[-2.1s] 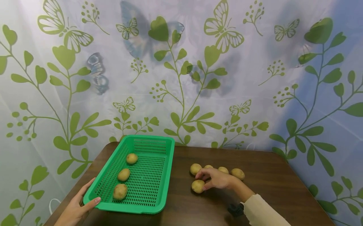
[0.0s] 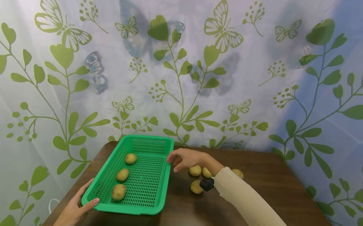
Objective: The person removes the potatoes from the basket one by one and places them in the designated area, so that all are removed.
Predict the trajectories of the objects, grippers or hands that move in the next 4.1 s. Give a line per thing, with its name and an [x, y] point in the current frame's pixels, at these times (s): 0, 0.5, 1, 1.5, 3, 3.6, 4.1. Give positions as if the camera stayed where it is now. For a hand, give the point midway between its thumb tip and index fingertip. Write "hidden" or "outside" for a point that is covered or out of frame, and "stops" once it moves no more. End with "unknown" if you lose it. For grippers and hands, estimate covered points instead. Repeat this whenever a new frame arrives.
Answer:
right hand: [172, 168] [163, 166] [150, 163] [138, 159] [132, 164] [131, 163] [129, 158]

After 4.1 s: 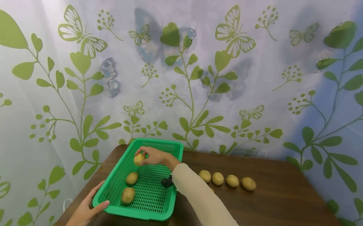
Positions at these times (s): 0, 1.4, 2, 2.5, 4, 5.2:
pale yellow potato: [140, 159] [153, 158] [166, 160] [177, 162] [208, 177] [223, 196]
right hand: [139, 161] [153, 160] [166, 162] [177, 164] [209, 178] [225, 197]

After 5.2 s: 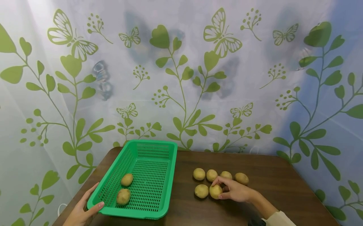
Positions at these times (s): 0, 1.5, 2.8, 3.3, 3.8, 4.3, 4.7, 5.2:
right hand: [218, 193] [216, 180] [186, 171] [177, 169] [164, 165] [150, 166] [142, 165] [130, 168]

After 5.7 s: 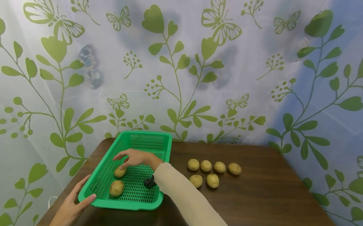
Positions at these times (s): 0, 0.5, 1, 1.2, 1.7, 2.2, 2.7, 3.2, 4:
oval yellow potato: [120, 171] [121, 172] [126, 172] [127, 173] [122, 170] [118, 166] [118, 166] [122, 163] [134, 162]
right hand: [117, 166] [121, 174] [125, 176] [126, 177] [121, 174] [118, 168] [118, 167] [122, 165] [133, 165]

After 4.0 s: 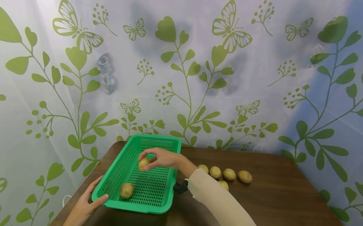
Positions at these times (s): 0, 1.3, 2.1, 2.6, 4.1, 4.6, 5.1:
oval yellow potato: [144, 164] [167, 166] [180, 167] [193, 169] [226, 180] [238, 188] [240, 193]
right hand: [144, 167] [166, 168] [180, 168] [192, 170] [227, 182] [238, 188] [238, 194]

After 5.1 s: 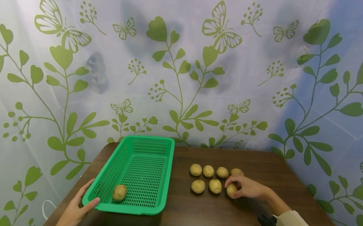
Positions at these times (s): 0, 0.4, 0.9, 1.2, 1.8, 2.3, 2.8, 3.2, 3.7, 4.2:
right hand: [230, 192] [227, 190] [228, 186] [227, 183] [219, 177] [211, 175] [203, 173] [197, 173] [190, 173] [183, 173]

